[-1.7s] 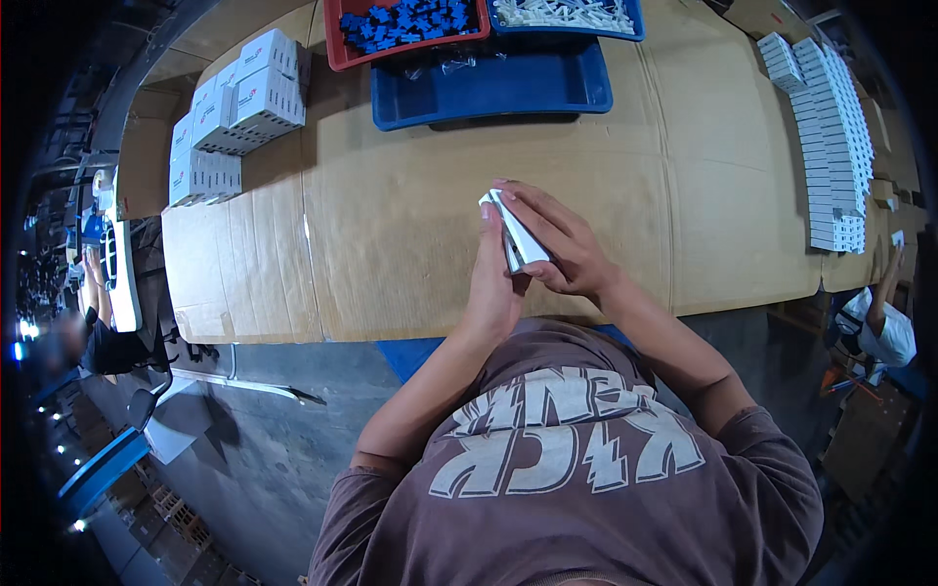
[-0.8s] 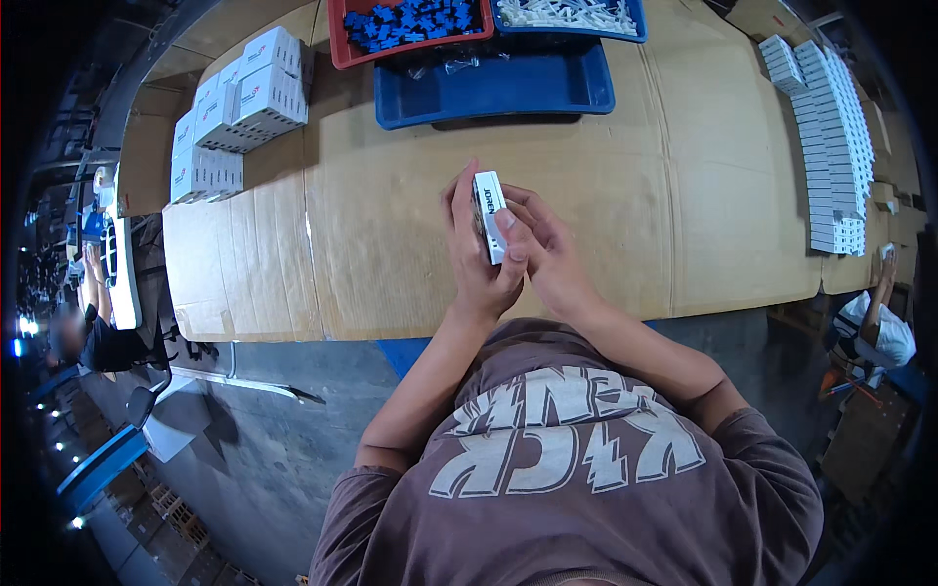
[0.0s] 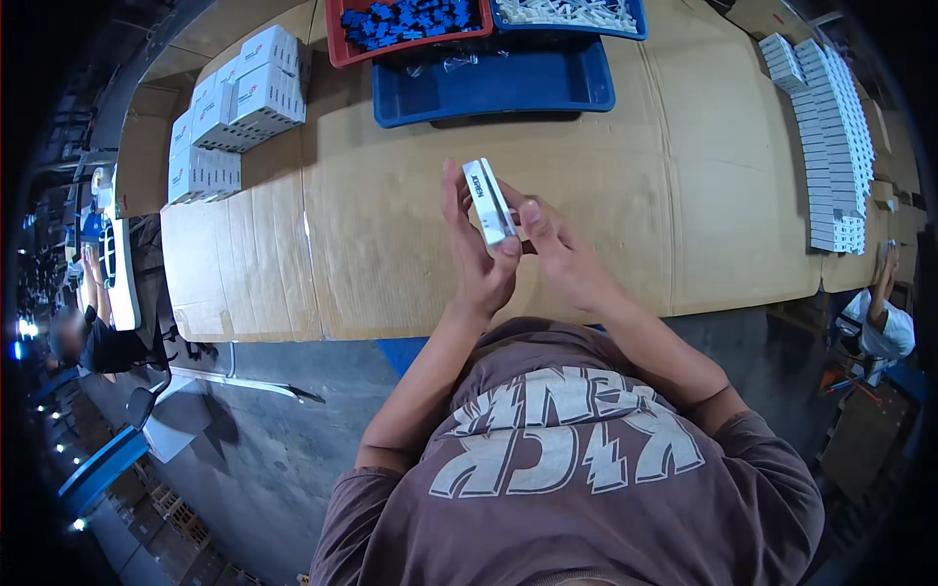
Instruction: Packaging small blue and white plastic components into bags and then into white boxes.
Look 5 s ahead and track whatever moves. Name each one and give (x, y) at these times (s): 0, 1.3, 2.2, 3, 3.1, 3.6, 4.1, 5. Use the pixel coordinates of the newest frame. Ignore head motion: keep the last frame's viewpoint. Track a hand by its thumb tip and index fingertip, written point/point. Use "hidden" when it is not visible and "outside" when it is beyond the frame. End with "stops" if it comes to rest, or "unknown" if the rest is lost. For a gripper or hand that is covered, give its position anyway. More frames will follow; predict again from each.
white square plastic box base: (485, 202) (512, 194) (483, 206) (499, 194) (490, 201) (474, 196) (471, 206) (502, 213)
white square plastic lid: (498, 198) (530, 197) (497, 201) (513, 186) (510, 196) (489, 193) (489, 201) (516, 213)
left hand: (514, 242)/(460, 169) (528, 211)/(492, 169) (472, 199)/(504, 193) (494, 208)/(467, 153) (466, 194)/(476, 158) (449, 207)/(469, 156) (449, 216)/(471, 165) (515, 254)/(490, 160)
right hand: (517, 209)/(496, 197) (564, 190)/(525, 164) (521, 232)/(514, 200) (517, 211)/(510, 176) (514, 230)/(505, 175) (493, 246)/(497, 186) (500, 246)/(500, 193) (529, 192)/(508, 197)

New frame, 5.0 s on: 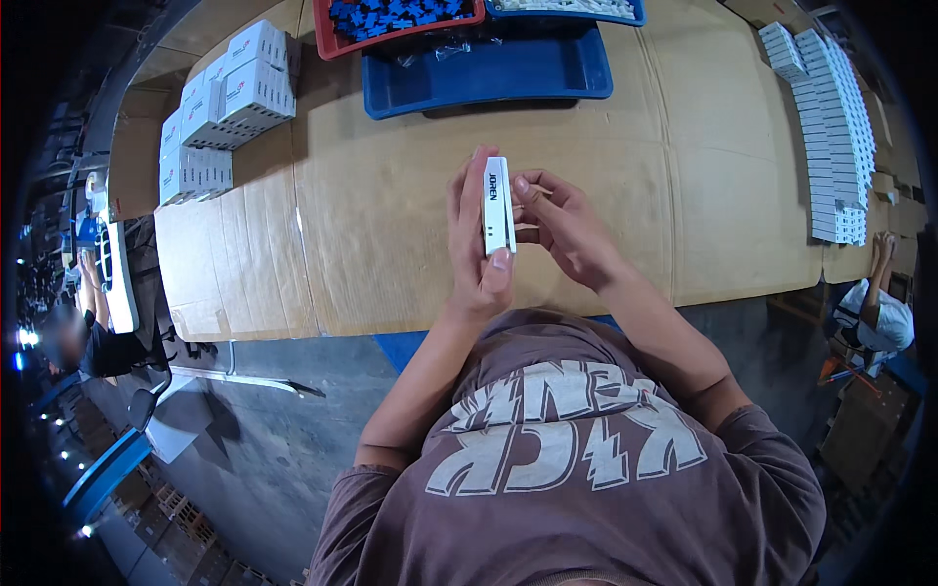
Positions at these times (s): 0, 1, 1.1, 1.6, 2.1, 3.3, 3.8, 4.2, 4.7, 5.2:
white square plastic box base: (494, 205) (488, 199) (491, 189) (508, 218) (520, 194) (476, 185) (464, 191) (497, 185) (477, 181) (473, 190)
white square plastic lid: (509, 205) (503, 191) (505, 185) (525, 209) (537, 189) (493, 182) (477, 184) (511, 180) (494, 181) (488, 186)
left hand: (508, 248)/(481, 150) (486, 221)/(477, 164) (507, 222)/(465, 154) (472, 186)/(521, 183) (488, 188)/(518, 168) (476, 183)/(500, 178) (466, 185)/(472, 167) (525, 224)/(462, 141) (455, 186)/(466, 147) (453, 198)/(469, 152)
right hand: (522, 182)/(501, 188) (506, 200)/(489, 193) (513, 191)/(496, 185) (513, 256)/(509, 167) (533, 246)/(522, 162) (519, 216)/(508, 178) (514, 214)/(495, 185) (516, 186)/(499, 177) (495, 232)/(498, 174) (508, 227)/(500, 176)

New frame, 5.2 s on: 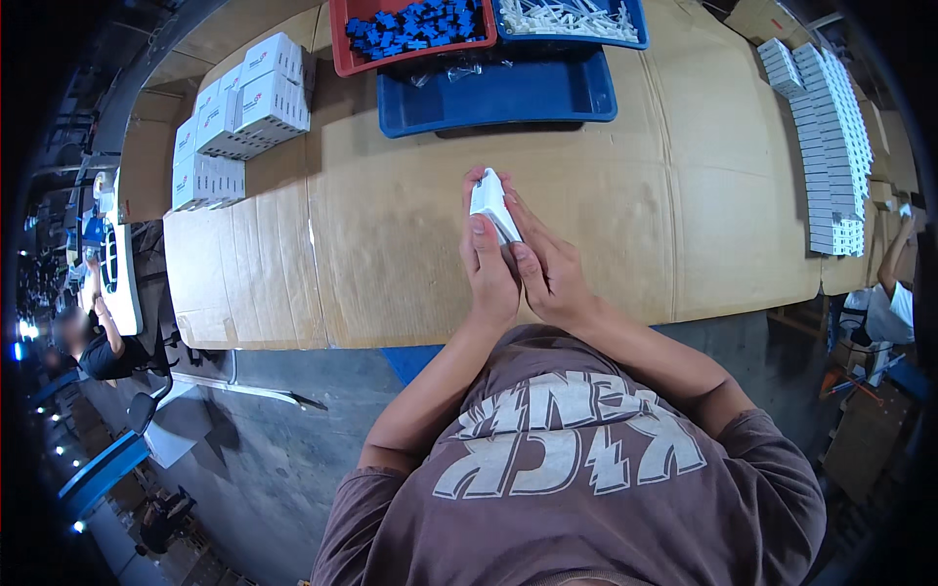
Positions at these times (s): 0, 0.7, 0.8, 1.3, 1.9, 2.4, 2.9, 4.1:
white square plastic box base: (485, 209) (478, 225) (485, 228) (511, 226) (500, 237) (492, 237) (493, 214) (503, 209)
white square plastic lid: (500, 205) (501, 224) (510, 228) (529, 228) (515, 226) (507, 226) (515, 207) (520, 215)
left hand: (467, 217)/(481, 172) (466, 248)/(467, 172) (470, 258)/(473, 172) (525, 251)/(498, 182) (497, 259)/(492, 199) (484, 257)/(481, 196) (457, 202)/(487, 178) (519, 222)/(476, 168)
right hand: (518, 245)/(511, 197) (531, 205)/(507, 199) (531, 206)/(505, 211) (533, 205)/(513, 200) (520, 232)/(497, 248) (516, 229)/(491, 237) (509, 277)/(516, 190) (545, 190)/(521, 188)

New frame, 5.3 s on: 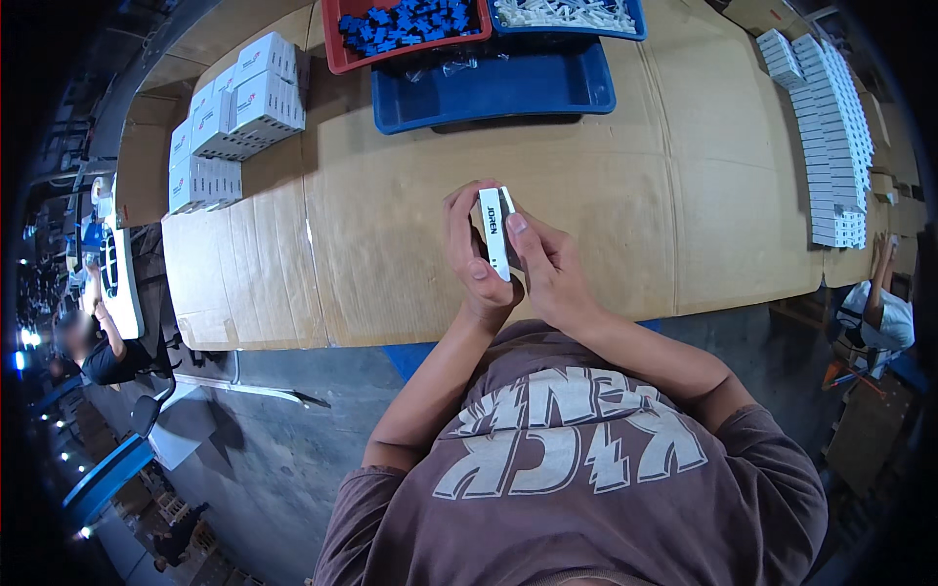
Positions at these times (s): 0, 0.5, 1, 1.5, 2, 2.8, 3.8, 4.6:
white square plastic box base: (494, 231) (480, 197) (522, 231) (476, 211) (471, 212) (471, 191) stops
white square plastic lid: (510, 211) (503, 188) (539, 214) (549, 164) (544, 225) (547, 187) stops
small clear plastic bag: hidden hidden hidden hidden hidden hidden (543, 195) (509, 206)
left hand: (493, 257)/(481, 183) (451, 193)/(481, 166) (485, 203)/(536, 194) (458, 213)/(458, 180) (489, 261)/(485, 229) (484, 242)/(467, 213) (453, 194)/(467, 195) (505, 229)/(494, 223)
right hand: (512, 221)/(490, 200) (504, 256)/(508, 170) (553, 250)/(538, 173) (551, 187)/(566, 168) (549, 266)/(550, 236) (446, 103)/(475, 81) (559, 191)/(553, 176) (519, 201)/(516, 208)

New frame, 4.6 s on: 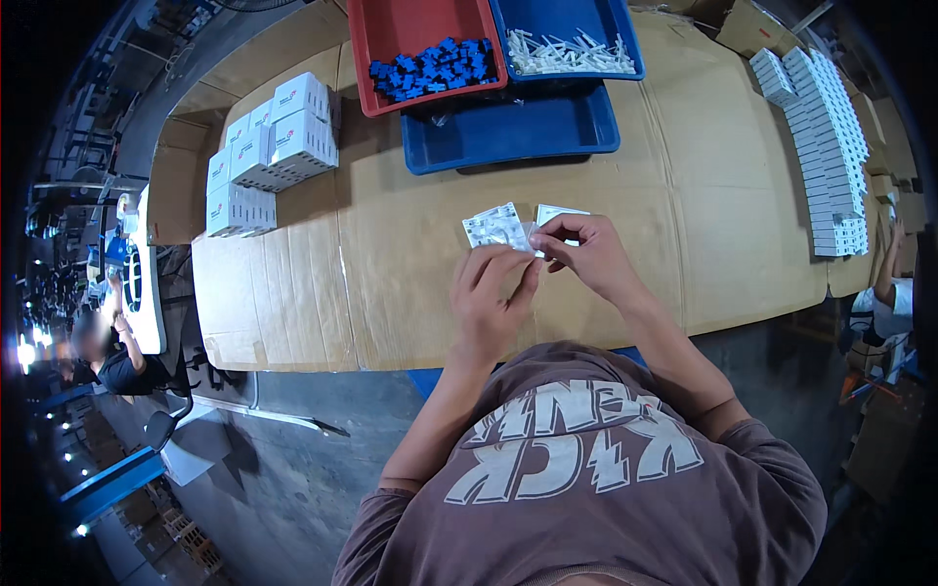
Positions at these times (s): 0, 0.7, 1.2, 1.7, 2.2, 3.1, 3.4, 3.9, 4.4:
small clear plastic bag: (529, 242) (519, 239) (515, 230) (525, 242) (520, 251) (528, 258) (528, 261) (540, 270) (541, 275)
left hand: (526, 262)/(516, 257) (519, 252)/(512, 247) (523, 251)/(517, 247) (503, 233)/(516, 232) (525, 253)/(500, 214) (540, 273)/(527, 233) (541, 269)/(532, 233) (534, 252)/(552, 255) (526, 251)/(553, 257)
right hand: (537, 237)/(535, 244) (532, 244)/(532, 246) (537, 234)/(534, 217) (536, 239)/(532, 225) (537, 243)/(532, 246) (538, 244)/(533, 249) (540, 240)/(536, 247) (554, 220)/(530, 228) (544, 236)/(516, 243)

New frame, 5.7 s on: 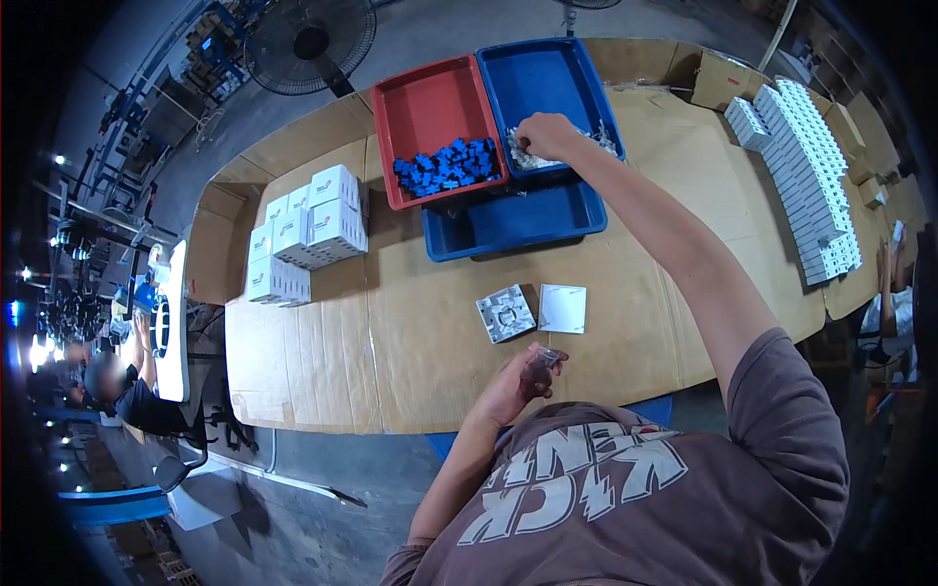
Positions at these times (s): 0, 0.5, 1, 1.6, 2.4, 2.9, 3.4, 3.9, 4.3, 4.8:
small clear plastic bag: (542, 366) (543, 357) (531, 332) (542, 322) (537, 328) (534, 343) (534, 338) (535, 325) (540, 326) (538, 334)
small metal screw: hidden (538, 133) (562, 170) (539, 302) hidden hidden hidden hidden hidden hidden
white plastic wall plug: hidden hidden hidden hidden hidden (584, 131) (600, 120) (564, 261) (550, 303) (534, 313)
left hand: (533, 345)/(562, 357) (533, 343)/(559, 346) (513, 313)/(551, 319) (524, 303)/(549, 307) (523, 310)/(554, 314) (521, 329)/(553, 330) (521, 325)/(551, 327) (516, 310)/(550, 309) (523, 311)/(551, 311) (525, 314)/(549, 317)
right hand: (533, 148)/(526, 147) (548, 137)/(542, 133) (566, 168)/(564, 163) (548, 307)/(536, 305) (546, 259)/(539, 268) (594, 129)/(587, 124) (606, 125)/(597, 122) (574, 259)/(565, 254) (555, 306)/(554, 298) (551, 319)/(545, 317)

